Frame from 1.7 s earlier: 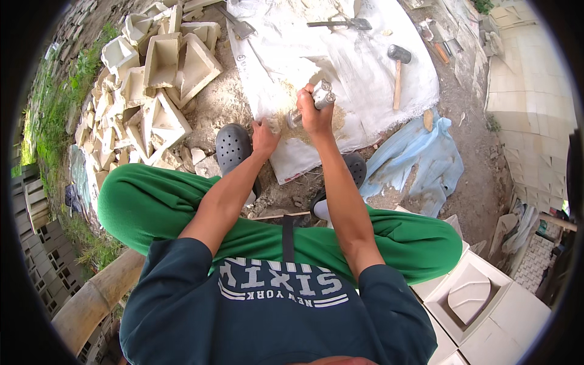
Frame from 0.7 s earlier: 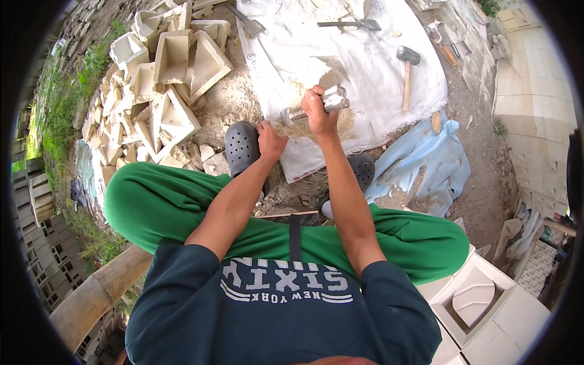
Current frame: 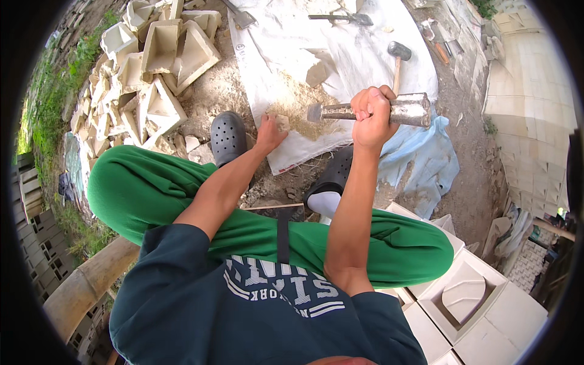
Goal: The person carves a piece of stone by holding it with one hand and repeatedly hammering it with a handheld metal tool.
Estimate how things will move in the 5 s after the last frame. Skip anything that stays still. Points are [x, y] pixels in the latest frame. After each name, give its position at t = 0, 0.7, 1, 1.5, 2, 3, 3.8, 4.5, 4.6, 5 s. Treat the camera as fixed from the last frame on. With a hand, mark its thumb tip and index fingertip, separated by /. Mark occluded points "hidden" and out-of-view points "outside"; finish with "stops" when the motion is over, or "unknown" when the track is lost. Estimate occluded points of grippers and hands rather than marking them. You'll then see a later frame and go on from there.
heavy metal chisel: [370, 110] [339, 118] [319, 107] [303, 112] [356, 124] [352, 130] [353, 130] [334, 119] [325, 115] [347, 122]
left hand: [285, 133]/[275, 115] [276, 132]/[276, 122] [276, 132]/[277, 124] [270, 128]/[269, 118] [276, 132]/[267, 117] [282, 123]/[282, 113] [284, 124]/[290, 116] [276, 128]/[277, 119] stops
right hand: [372, 93]/[371, 109] [334, 103]/[337, 120] [315, 94]/[312, 104] [294, 100]/[298, 114] [358, 107]/[361, 124] [357, 111]/[357, 126] [354, 114]/[348, 124] [332, 104]/[336, 119] [322, 103]/[325, 115] [347, 106]/[349, 121]

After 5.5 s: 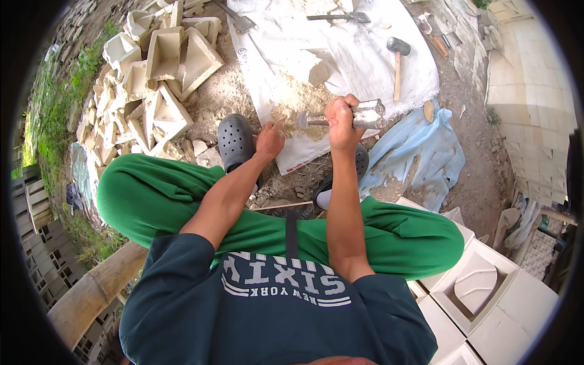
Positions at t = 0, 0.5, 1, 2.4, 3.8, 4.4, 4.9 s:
heavy metal chisel: [340, 117] [343, 122] [341, 120] [317, 105] [317, 101] [307, 94] [319, 105]
left hand: [282, 136]/[281, 124] [279, 134]/[276, 123] [277, 125]/[276, 112] [275, 122]/[275, 110] [276, 122]/[281, 116] [276, 124]/[274, 120] [280, 122]/[279, 114]
right hand: [337, 102]/[341, 117] [339, 107]/[340, 118] [339, 106]/[340, 118] [312, 93]/[311, 103] [309, 92]/[307, 101] [301, 84]/[302, 95] [313, 92]/[313, 102]

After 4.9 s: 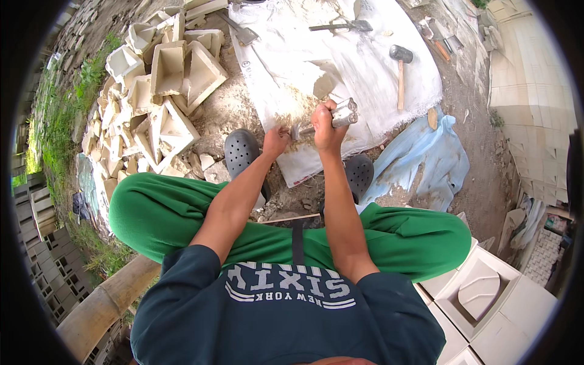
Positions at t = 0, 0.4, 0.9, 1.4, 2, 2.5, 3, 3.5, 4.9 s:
heavy metal chisel: [325, 121] [349, 128] [359, 132] [348, 119] [340, 92] [325, 122] [348, 133] [329, 140] [321, 133]
small beige stone piece: [286, 131] [274, 122] [280, 121] [280, 119] hidden hidden hidden hidden hidden
left hand: [286, 135]/[285, 126] [272, 130]/[271, 117] [280, 126]/[281, 120] [281, 123]/[281, 118] [196, 50]/[195, 41] [279, 105]/[281, 98] [287, 140]/[285, 134] [286, 135]/[286, 127] [293, 142]/[289, 133]
right hand: [319, 109]/[319, 118] [346, 114]/[346, 126] [357, 118]/[353, 124] [341, 108]/[335, 112] [331, 81]/[325, 86] [314, 106]/[315, 118] [357, 117]/[357, 133] [334, 125]/[339, 140] [314, 121]/[313, 130]

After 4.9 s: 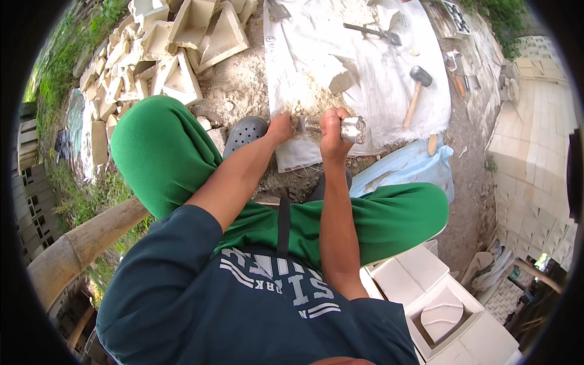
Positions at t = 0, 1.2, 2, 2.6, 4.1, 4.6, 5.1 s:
heavy metal chisel: [331, 127] [346, 134] [341, 121] [325, 110] [318, 94] [318, 95] [325, 99]
left hand: [291, 129]/[289, 119] [288, 129]/[288, 122] [287, 128]/[285, 112] [288, 126]/[288, 115] [288, 127]/[288, 107] [284, 127]/[283, 112] [286, 129]/[281, 118]
right hand: [328, 112]/[324, 121] [347, 119]/[349, 135] [344, 103]/[345, 118] [325, 95]/[324, 108] [319, 77]/[317, 89] [318, 77]/[317, 92] [330, 80]/[330, 96]

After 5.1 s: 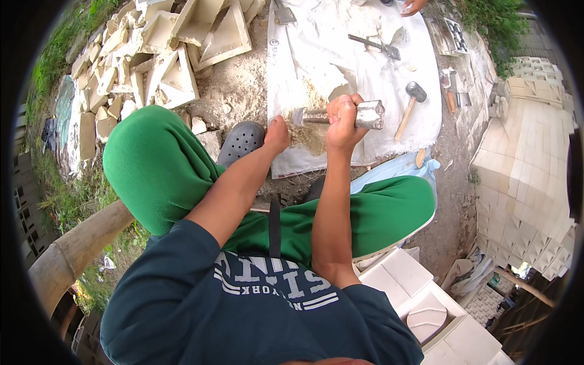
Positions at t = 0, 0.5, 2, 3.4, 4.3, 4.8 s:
heavy metal chisel: [338, 116] [338, 120] [362, 151] [370, 151] [338, 144] [376, 187]
white woven sack: [353, 87] [353, 87] [353, 87] [353, 87] [355, 94] [365, 100]
left hand: [283, 134]/[279, 123] [281, 124]/[275, 113] [288, 132]/[287, 131] [286, 129]/[285, 128] [277, 152]/[272, 145] [300, 141]/[294, 141]
right hand: [345, 97]/[343, 113] [341, 103]/[337, 118] [376, 138]/[371, 153] [379, 137]/[374, 152] [349, 127]/[348, 141] [396, 181]/[389, 192]

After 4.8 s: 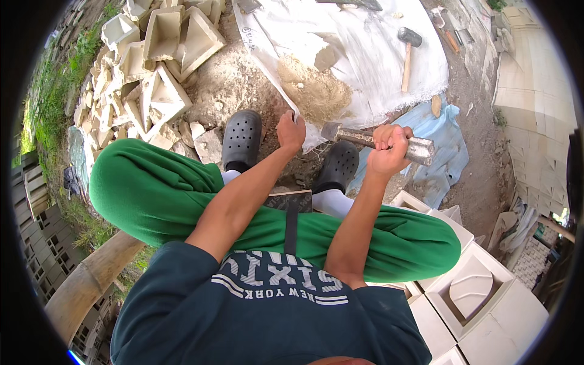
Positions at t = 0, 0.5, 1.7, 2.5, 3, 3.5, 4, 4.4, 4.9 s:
heavy metal chisel: [378, 141] [373, 139] [318, 98] [324, 96] [354, 131] [337, 118] [330, 111] [328, 109] [324, 109]
white woven sack: [348, 57] [358, 64] [322, 49] [330, 52] stops
left hand: [299, 118]/[294, 119] [287, 124]/[282, 127] [289, 128]/[287, 129] [294, 131]/[287, 130] [295, 138]/[292, 139] [291, 133]/[287, 132] stops
right hand: [398, 129]/[394, 144] [384, 124]/[379, 135] [321, 82]/[321, 92] [326, 81]/[329, 93] [367, 116]/[365, 124] [352, 101]/[347, 114] [337, 94]/[334, 105] [331, 91]/[329, 104] [327, 92]/[326, 103]

